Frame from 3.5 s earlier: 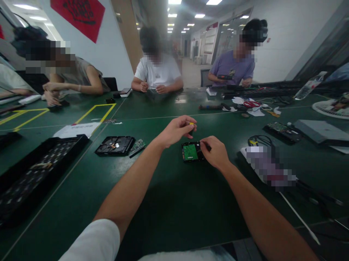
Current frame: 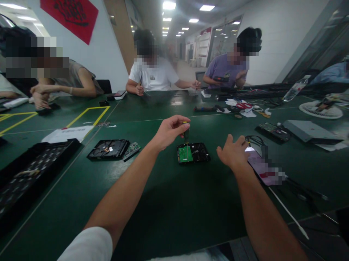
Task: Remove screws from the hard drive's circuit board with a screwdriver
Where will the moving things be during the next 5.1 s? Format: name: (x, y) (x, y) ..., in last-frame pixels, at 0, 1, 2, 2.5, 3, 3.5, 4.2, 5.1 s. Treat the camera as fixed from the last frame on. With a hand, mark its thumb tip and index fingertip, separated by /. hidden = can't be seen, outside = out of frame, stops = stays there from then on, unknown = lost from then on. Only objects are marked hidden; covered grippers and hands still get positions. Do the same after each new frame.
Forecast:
yellow and black screwdriver: (186, 133) (198, 140) (201, 143) (201, 145) (201, 145) (200, 145) (187, 163) (186, 160)
left hand: (191, 125)/(190, 122) (165, 142)/(168, 141) (163, 148)/(164, 149) (160, 146)/(162, 147) (161, 147)/(163, 146) (162, 147)/(163, 147) (178, 152)/(179, 151) (178, 152)/(179, 152)
right hand: (218, 146)/(228, 135) (200, 143)/(197, 135) (198, 145)/(197, 137) (198, 145)/(196, 138) (198, 145)/(196, 139) (198, 145)/(196, 139) (183, 158)/(180, 156) (183, 157)/(180, 154)

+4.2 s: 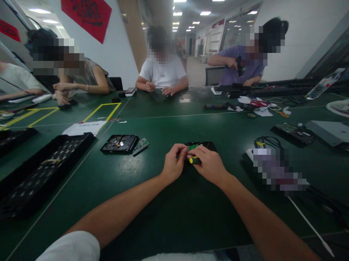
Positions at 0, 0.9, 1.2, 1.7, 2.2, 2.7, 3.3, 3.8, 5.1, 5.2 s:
yellow and black screwdriver: (196, 161) (195, 158) (195, 158) (207, 149) (202, 152) (202, 152) (202, 152) (203, 151) (207, 149) (204, 152)
left hand: (187, 149)/(188, 149) (187, 149)/(188, 150) (186, 150)/(189, 150) (191, 155)/(190, 146) (194, 162)/(193, 149) (194, 161)/(194, 150) (192, 159)/(194, 150) stops
right hand: (192, 156)/(189, 154) (191, 155)/(188, 152) (192, 155)/(190, 153) (205, 149)/(204, 147) (201, 153)/(199, 150) (200, 154)/(199, 151) (200, 153)/(198, 151) (200, 153)/(199, 151) (203, 151)/(201, 147) (202, 153)/(199, 150)

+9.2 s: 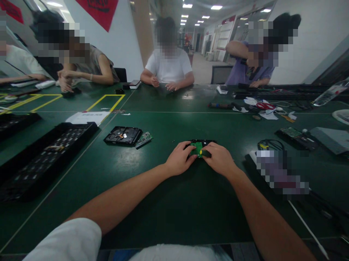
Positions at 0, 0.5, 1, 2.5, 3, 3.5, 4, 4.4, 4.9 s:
yellow and black screwdriver: (206, 154) (205, 154) (204, 153) (205, 155) (204, 161) (204, 160) (204, 159) (205, 156) (206, 155)
right hand: (203, 153)/(201, 152) (202, 153)/(201, 152) (203, 153)/(201, 152) (203, 155)/(201, 153) (205, 161)/(201, 153) (206, 160)/(201, 150) stops

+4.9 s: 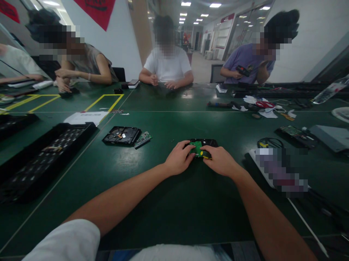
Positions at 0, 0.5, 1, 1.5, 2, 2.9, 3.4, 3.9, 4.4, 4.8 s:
yellow and black screwdriver: (206, 154) (207, 153) (209, 150) (208, 152) (207, 151) (208, 151) (210, 148) (221, 143) (217, 137) (217, 139)
left hand: (194, 154)/(196, 146) (194, 154)/(196, 146) (195, 155)/(196, 147) (195, 155)/(196, 146) (195, 155)/(196, 146) (195, 155)/(196, 147) (195, 155)/(196, 146) (198, 160)/(196, 146) (194, 154)/(194, 143) (194, 151)/(191, 140)
right hand: (205, 157)/(201, 149) (206, 155)/(201, 148) (206, 151)/(203, 148) (204, 153)/(201, 149) (204, 153)/(200, 148) (204, 154)/(201, 147) (208, 149)/(205, 142) (219, 143)/(221, 143) (215, 137)/(216, 137) (212, 138)/(212, 140)

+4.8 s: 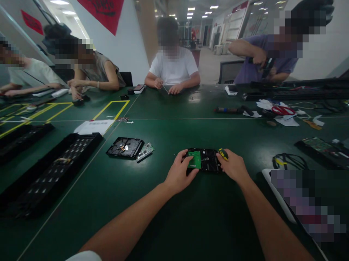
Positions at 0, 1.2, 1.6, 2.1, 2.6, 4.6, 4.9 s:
yellow and black screwdriver: (224, 154) (224, 156) (224, 156) (224, 156) (225, 156) hidden (234, 153)
left hand: (197, 170)/(194, 157) (194, 170)/(192, 156) (193, 170)/(191, 155) (194, 169)/(190, 153) (193, 168)/(188, 151) (198, 176)/(195, 161) (195, 175)/(195, 162)

